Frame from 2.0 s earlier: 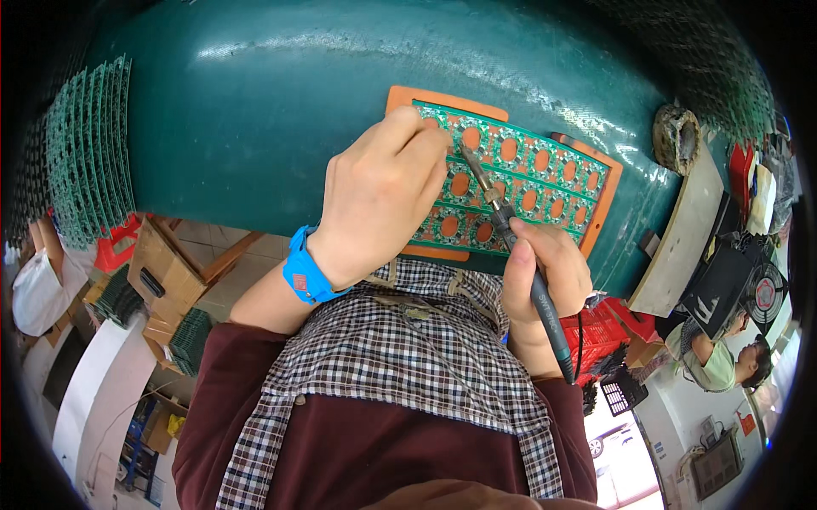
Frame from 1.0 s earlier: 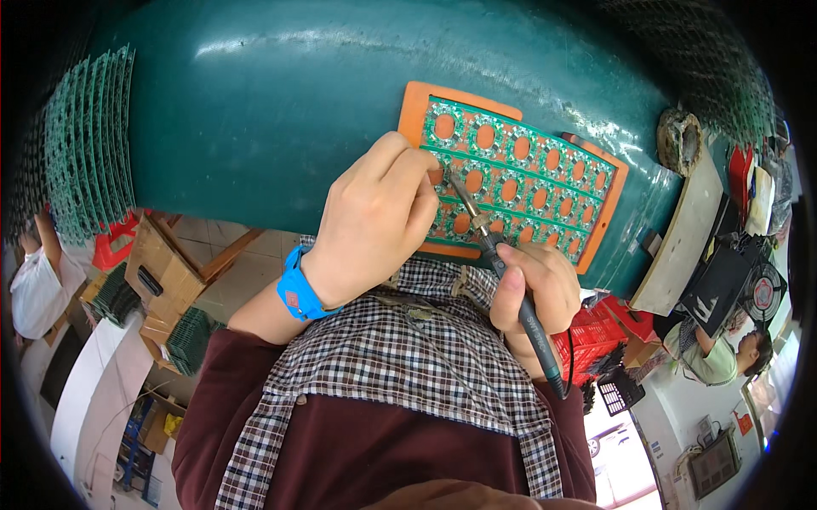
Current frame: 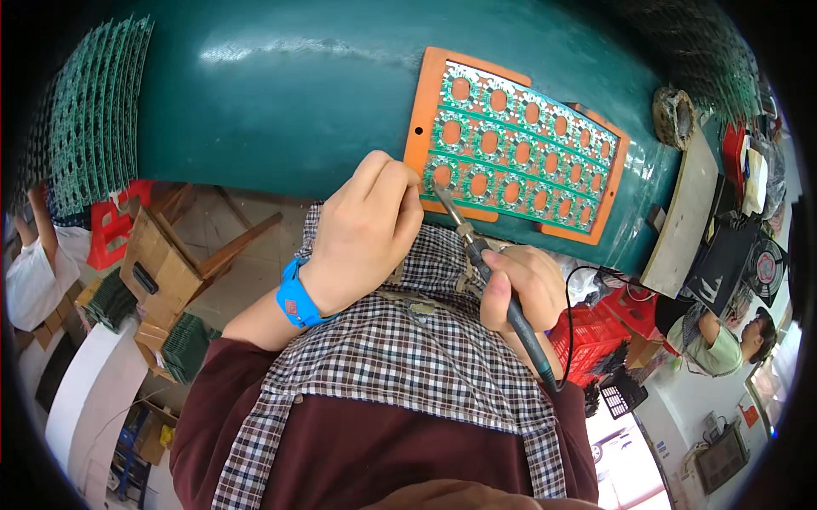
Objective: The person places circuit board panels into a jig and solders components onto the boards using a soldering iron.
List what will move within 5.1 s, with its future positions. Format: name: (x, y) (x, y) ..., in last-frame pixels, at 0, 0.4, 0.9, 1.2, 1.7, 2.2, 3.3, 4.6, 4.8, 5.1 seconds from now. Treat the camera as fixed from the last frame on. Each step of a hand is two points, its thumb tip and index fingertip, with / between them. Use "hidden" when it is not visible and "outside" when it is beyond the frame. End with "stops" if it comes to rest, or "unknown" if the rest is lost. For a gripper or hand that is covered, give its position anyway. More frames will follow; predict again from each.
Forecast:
soldering iron: (493, 283) (497, 276) (501, 274) (502, 245) (513, 236) (499, 205) (540, 256) hidden hidden (745, 337)
green circuit board panel: (523, 153) (523, 153) (523, 153) (523, 153) (523, 153) (523, 153) (523, 153) (521, 164) (492, 156) outside
left hand: (402, 189)/(408, 182) (395, 196)/(401, 184) (392, 193)/(396, 183) (399, 151)/(404, 144) (399, 143)/(400, 133) (410, 114)/(411, 107) (397, 165)/(397, 156) (415, 192)/(398, 128) (402, 174)/(399, 112) (170, 154)/(151, 85)
right hand: (490, 266)/(489, 255) (495, 271)/(497, 259) (501, 271)/(503, 255) (496, 239)/(502, 219) (500, 226)/(506, 209) (487, 193)/(493, 177) (554, 248)/(549, 233) unknown

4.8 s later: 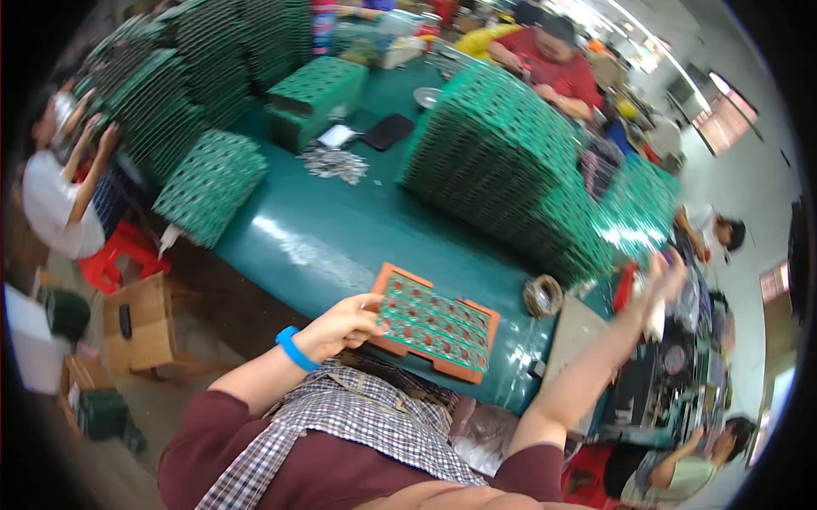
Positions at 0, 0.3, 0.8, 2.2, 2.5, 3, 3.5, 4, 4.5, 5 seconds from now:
soldering iron: (666, 265) (644, 404) (539, 341) (490, 333) (503, 320) (499, 326) (580, 452) (577, 493) (519, 353) (528, 384)
green circuit board panel: (434, 323) (371, 195) (207, 159) (221, 158) stops
green circuit board panel: (636, 204) (608, 313) (453, 303) (437, 325) stops
grey rectangular plate: (577, 351) (577, 351) (577, 351) (577, 351) (577, 351) (577, 351) (577, 351) (585, 405) (426, 335) (429, 348)
left hand: (386, 324)/(391, 296) (294, 243)/(293, 201) (195, 196)/(177, 188) (376, 334)/(401, 328) (386, 286)/(399, 272) (401, 292)/(414, 281) (333, 271)/(345, 271) (338, 261)/(351, 251) (370, 285)/(367, 262) (372, 283)/(374, 265)
right hand: (662, 269)/(675, 264) (639, 375)/(656, 369) (512, 351)/(510, 347) (483, 352)/(480, 333) (488, 341)/(488, 322) (486, 345)/(487, 324) (583, 431)/(582, 434) (583, 466)/(585, 475) (505, 352)/(514, 345) (510, 377)/(524, 372)

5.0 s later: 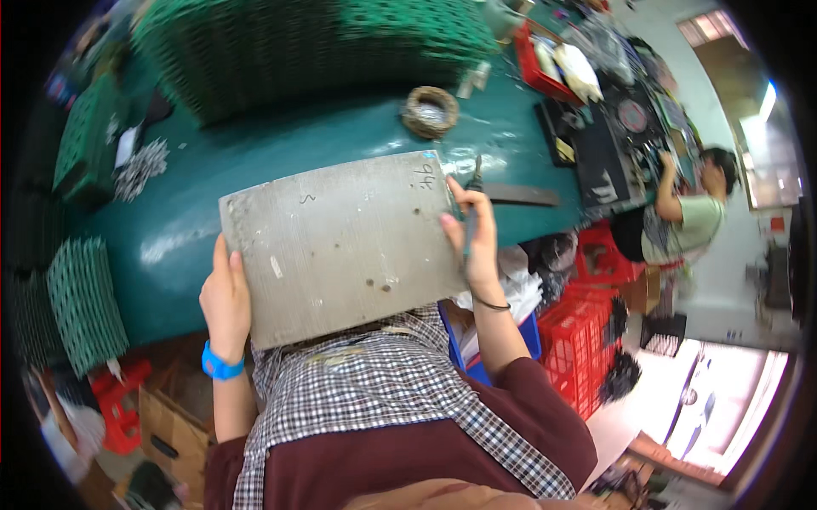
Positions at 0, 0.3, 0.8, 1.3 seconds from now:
soldering iron: (472, 210) (592, 307) (546, 262) (450, 214)
grey rectangular plate: (345, 249) (527, 227) (513, 154) (513, 154)
left hand: (233, 256)/(224, 235) (160, 281)/(166, 289) (123, 86)/(111, 71) (355, 198)/(356, 190)
right hand: (446, 216)/(458, 201) (580, 285)/(591, 283) (544, 238)/(553, 236) (441, 215)/(449, 200)

